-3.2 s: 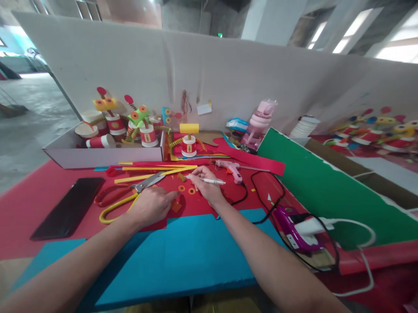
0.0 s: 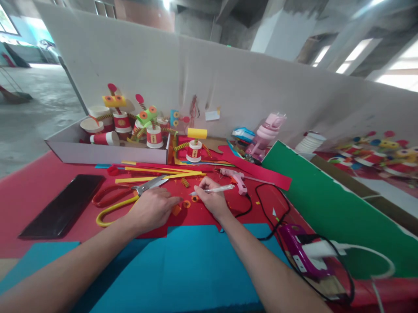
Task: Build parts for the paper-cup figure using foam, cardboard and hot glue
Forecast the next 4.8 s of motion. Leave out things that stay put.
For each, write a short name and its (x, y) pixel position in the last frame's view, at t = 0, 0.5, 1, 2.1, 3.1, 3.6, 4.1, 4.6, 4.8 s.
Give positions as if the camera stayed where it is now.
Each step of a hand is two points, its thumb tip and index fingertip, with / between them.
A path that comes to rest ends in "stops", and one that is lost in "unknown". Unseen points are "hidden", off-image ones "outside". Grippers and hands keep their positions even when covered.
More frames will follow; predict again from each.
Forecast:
left hand: (170, 204)/(180, 201) (173, 209)/(180, 210) (173, 209)/(180, 210) (175, 209)/(179, 211) (174, 209)/(178, 212) (174, 209)/(180, 210) stops
right hand: (195, 185)/(201, 191) (193, 192)/(199, 195) (190, 196)/(196, 198) stops

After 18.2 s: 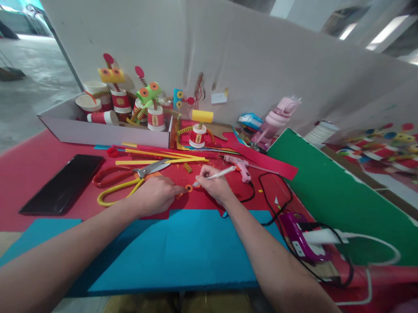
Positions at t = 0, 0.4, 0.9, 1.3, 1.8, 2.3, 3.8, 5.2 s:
white pen: (218, 175) (216, 176) (216, 176) (222, 174) (216, 186) stops
small orange foam ring: (197, 184) (197, 184) (197, 184) (197, 184) (197, 184) (197, 184) (201, 162) (200, 165)
left hand: (174, 193)/(184, 192) (175, 193)/(183, 193) (175, 193)/(184, 193) (174, 193)/(185, 192) (172, 189)/(181, 190) (188, 176)/(192, 179) (200, 162)/(198, 166) (194, 155)/(191, 165)
right hand: (197, 177)/(203, 179) (193, 180)/(200, 181) (194, 180)/(200, 182) (200, 169)/(205, 171) (220, 171)/(210, 170) (221, 168)/(211, 160) (216, 159)/(208, 162) (209, 170)/(201, 169)

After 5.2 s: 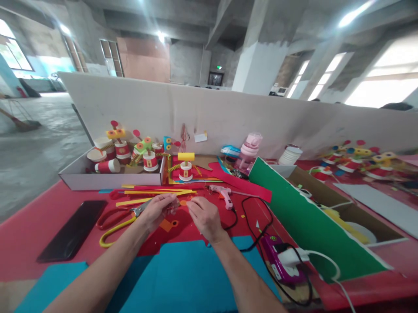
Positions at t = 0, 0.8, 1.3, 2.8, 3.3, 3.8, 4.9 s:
pink hot glue gun: (223, 192) (223, 192) (226, 190) (208, 188) (203, 191) stops
small orange foam ring: (183, 203) (185, 200) (184, 201) (175, 194) stops
left hand: (177, 196)/(176, 203) (179, 205)/(184, 204) (176, 208)/(183, 205) (166, 197)/(172, 195) stops
right hand: (190, 207)/(184, 206) (190, 205)/(186, 207) (213, 192)/(210, 193) (209, 197)/(205, 197) (204, 200)/(202, 201) stops

